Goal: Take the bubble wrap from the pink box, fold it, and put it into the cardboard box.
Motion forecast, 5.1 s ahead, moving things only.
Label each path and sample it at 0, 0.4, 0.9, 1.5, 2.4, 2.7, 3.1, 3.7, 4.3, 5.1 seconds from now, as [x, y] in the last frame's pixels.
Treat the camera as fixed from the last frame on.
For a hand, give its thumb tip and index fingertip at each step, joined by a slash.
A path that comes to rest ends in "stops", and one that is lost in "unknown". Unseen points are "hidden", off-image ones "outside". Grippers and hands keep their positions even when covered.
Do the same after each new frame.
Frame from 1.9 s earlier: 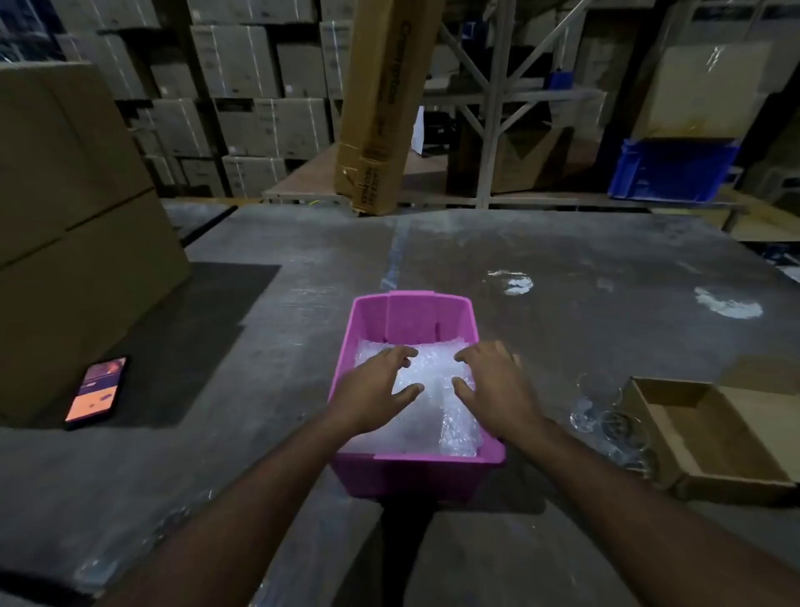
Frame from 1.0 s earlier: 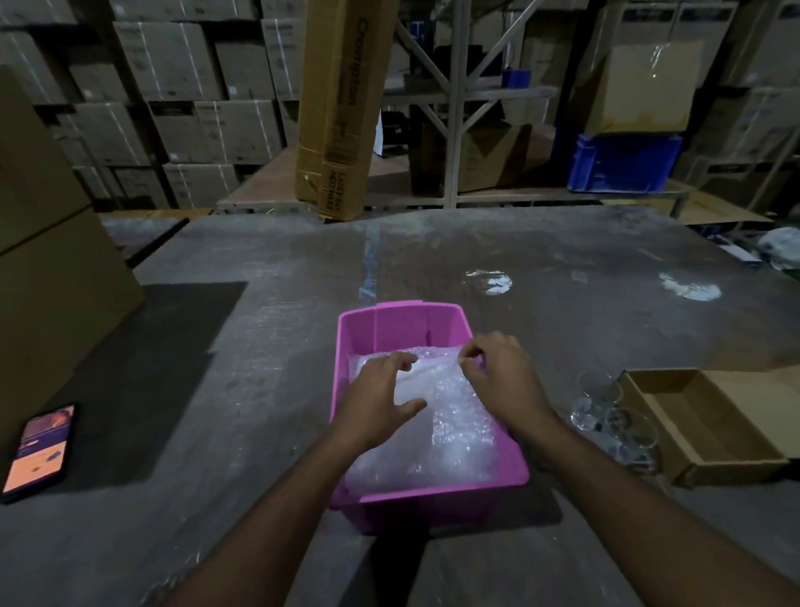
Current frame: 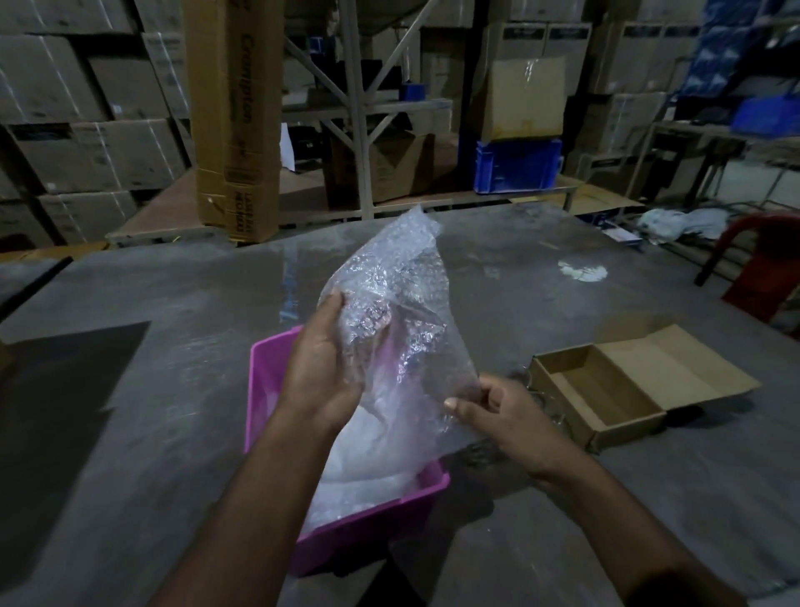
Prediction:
small-bubble wrap sheet: [398, 332] [497, 383] [647, 375] [716, 356] [724, 320] [738, 319] [742, 293] [677, 309] [655, 319] [627, 330]
left hand: [351, 293]/[375, 288] [454, 301]/[430, 288] [620, 347]/[557, 311] [658, 340]/[612, 271] [653, 294]/[649, 252] [660, 286]/[655, 259] [690, 280]/[608, 233] [631, 315]/[629, 316] [608, 302]/[590, 319] [583, 324]/[551, 302]
right hand: [447, 400]/[441, 393] [551, 377]/[542, 356] [676, 321]/[663, 295] [735, 278]/[718, 269] [749, 296]/[759, 264] [747, 273]/[756, 258] [771, 240]/[755, 243] [718, 295]/[675, 286] [684, 298]/[655, 288] [654, 307]/[657, 285]

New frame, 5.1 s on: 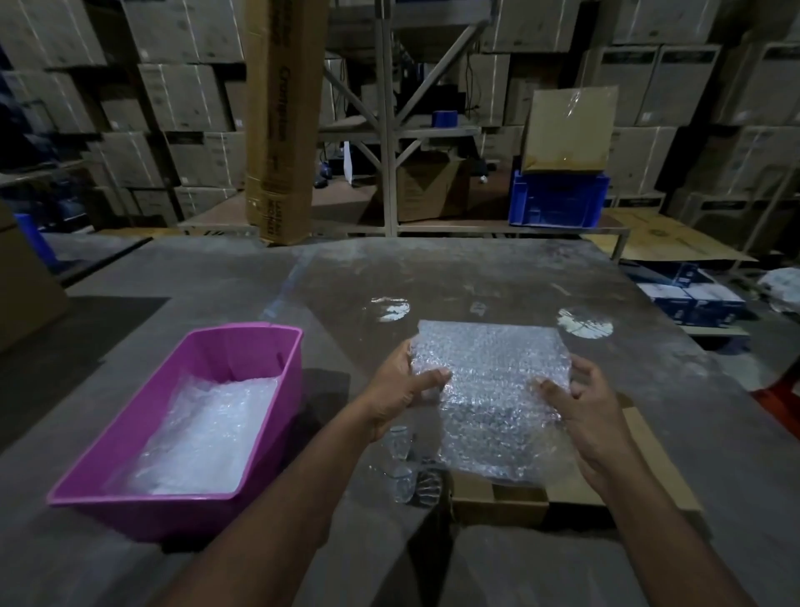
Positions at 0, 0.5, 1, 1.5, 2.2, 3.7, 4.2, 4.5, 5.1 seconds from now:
small-bubble wrap sheet: [490, 395] [476, 408] [478, 406] [486, 411] [482, 434] [499, 428] [490, 434] [486, 415] [491, 423]
left hand: [448, 378]/[438, 347] [430, 370]/[433, 343] [446, 398]/[440, 356] [448, 421]/[439, 386] [443, 415]/[424, 406] [483, 427]/[478, 422] [464, 418]/[450, 403] [487, 394]/[490, 407] [478, 425]/[480, 416]
right hand: [533, 376]/[559, 353] [527, 382]/[527, 363] [517, 407]/[520, 367] [523, 401]/[522, 381] [527, 415]/[537, 417] [520, 463]/[535, 425] [523, 456]/[526, 435] [502, 455]/[497, 421] [512, 433]/[505, 438]

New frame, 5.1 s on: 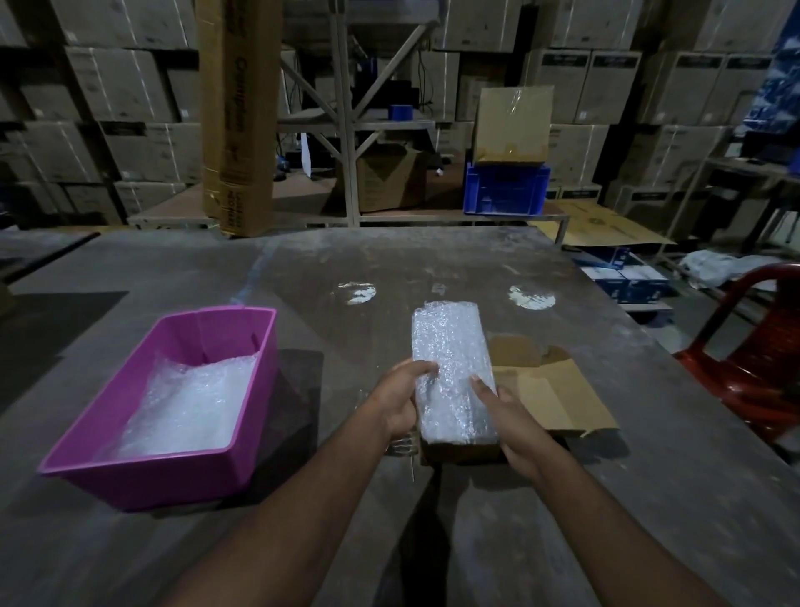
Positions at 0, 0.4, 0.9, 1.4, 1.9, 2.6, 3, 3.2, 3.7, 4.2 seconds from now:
small-bubble wrap sheet: [452, 372] [448, 389] [462, 392] [450, 395] [449, 387] [449, 385] [447, 397] [444, 389] [455, 411] [451, 409]
left hand: [442, 374]/[444, 369] [445, 390]/[438, 379] [438, 406]/[428, 380] [449, 427]/[436, 400] [444, 426]/[437, 401] [438, 423]/[430, 409] [446, 418]/[437, 412] [452, 423]/[438, 417] [441, 432]/[433, 417] [439, 429]/[430, 428]
right hand: [471, 376]/[465, 385] [472, 394]/[471, 391] [485, 409]/[500, 393] [473, 422]/[474, 402] [468, 425]/[474, 409] [463, 436]/[464, 427] [460, 393]/[438, 378] [444, 409]/[428, 385] [447, 396]/[432, 388] [457, 405]/[456, 403]

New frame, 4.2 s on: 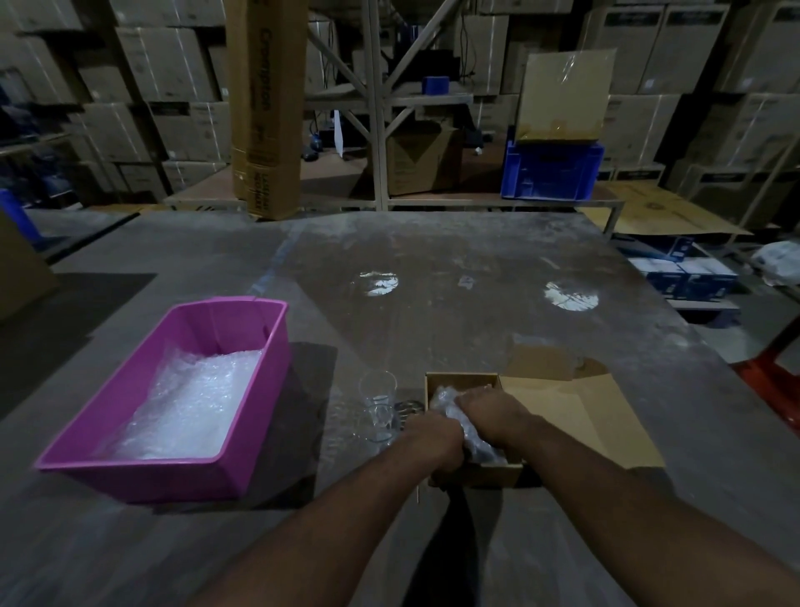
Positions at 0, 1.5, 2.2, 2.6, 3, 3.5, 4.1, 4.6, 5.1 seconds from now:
large-bubble wrap sheet: [188, 404] [188, 404] [188, 404] [188, 404] [188, 404] [188, 404] [188, 404] [188, 404] [201, 389]
left hand: [450, 448]/[441, 443] [461, 452]/[460, 437] [478, 448]/[465, 451] [464, 452]/[450, 457] [468, 453]/[464, 459] [444, 404]/[458, 424] [229, 359]/[247, 364] [66, 398]/[81, 400] [79, 400]/[96, 399]
right hand: [474, 418]/[473, 415] [485, 431]/[477, 416] [493, 437]/[497, 441] [500, 450]/[496, 447] [502, 458]/[500, 457] [488, 394]/[459, 403] [309, 374]/[279, 381] [163, 441]/[179, 414] [199, 427]/[201, 430]

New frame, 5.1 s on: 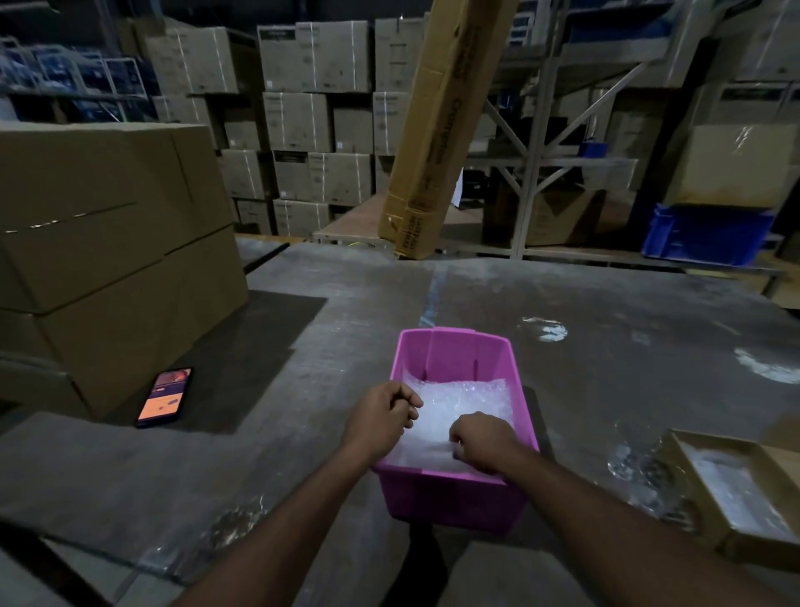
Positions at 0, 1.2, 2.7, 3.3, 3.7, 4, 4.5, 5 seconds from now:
large-bubble wrap sheet: [456, 413] [469, 359] [489, 389] [607, 380] [622, 347] [592, 353] [597, 401] [675, 425]
whitish bubble wrap sheet: hidden [448, 388] [432, 376] [468, 426] [465, 430] [475, 431] stops
left hand: [394, 408]/[416, 410] [425, 317]/[424, 319] [417, 340]/[415, 342] [443, 435]/[429, 421] [450, 415]/[410, 403] [497, 360]/[472, 351] [554, 355]/[538, 334] [628, 361]/[600, 313]
right hand: [463, 451]/[464, 453] [511, 364]/[516, 367] [532, 364]/[524, 370] [676, 319]/[666, 306] [681, 290]/[671, 279] [631, 291]/[617, 281] [696, 355]/[665, 358] [760, 390]/[770, 375]

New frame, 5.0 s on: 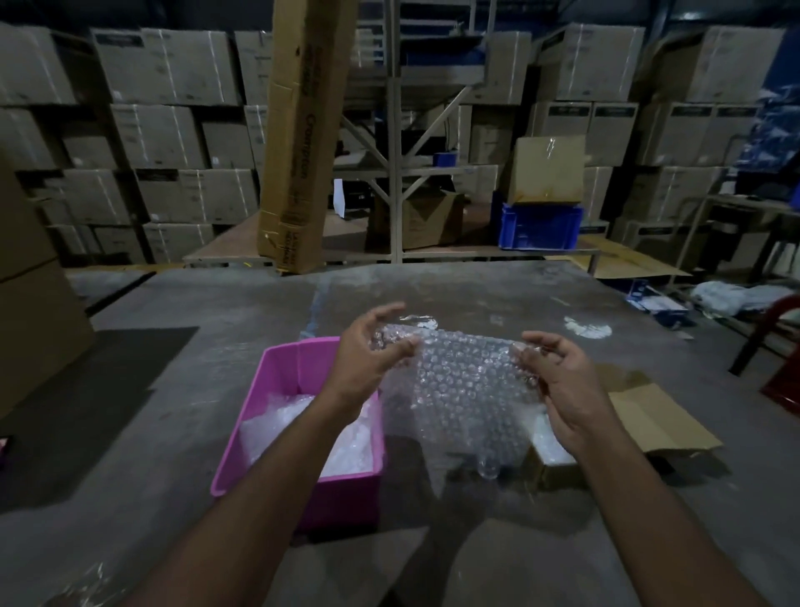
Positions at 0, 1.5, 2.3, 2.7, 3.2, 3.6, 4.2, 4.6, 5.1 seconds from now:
large-bubble wrap sheet: [469, 390] [573, 386] [541, 373] [526, 381] [535, 387] [545, 402] [533, 364] [555, 375] [582, 398]
left hand: [423, 344]/[404, 306] [535, 387]/[516, 369] [480, 355]/[488, 340] [467, 327]/[490, 352] [493, 381]/[466, 333] [511, 380]/[508, 386] [531, 353]/[518, 339] [541, 360]/[531, 352] [578, 402]/[530, 341]
right hand: [517, 350]/[523, 336] [621, 372]/[604, 362] [601, 378]/[596, 379] [613, 408]/[579, 393] [583, 367]/[577, 371] [576, 367]/[570, 369] [558, 361]/[542, 367] [590, 372]/[582, 363] [604, 397]/[611, 362]

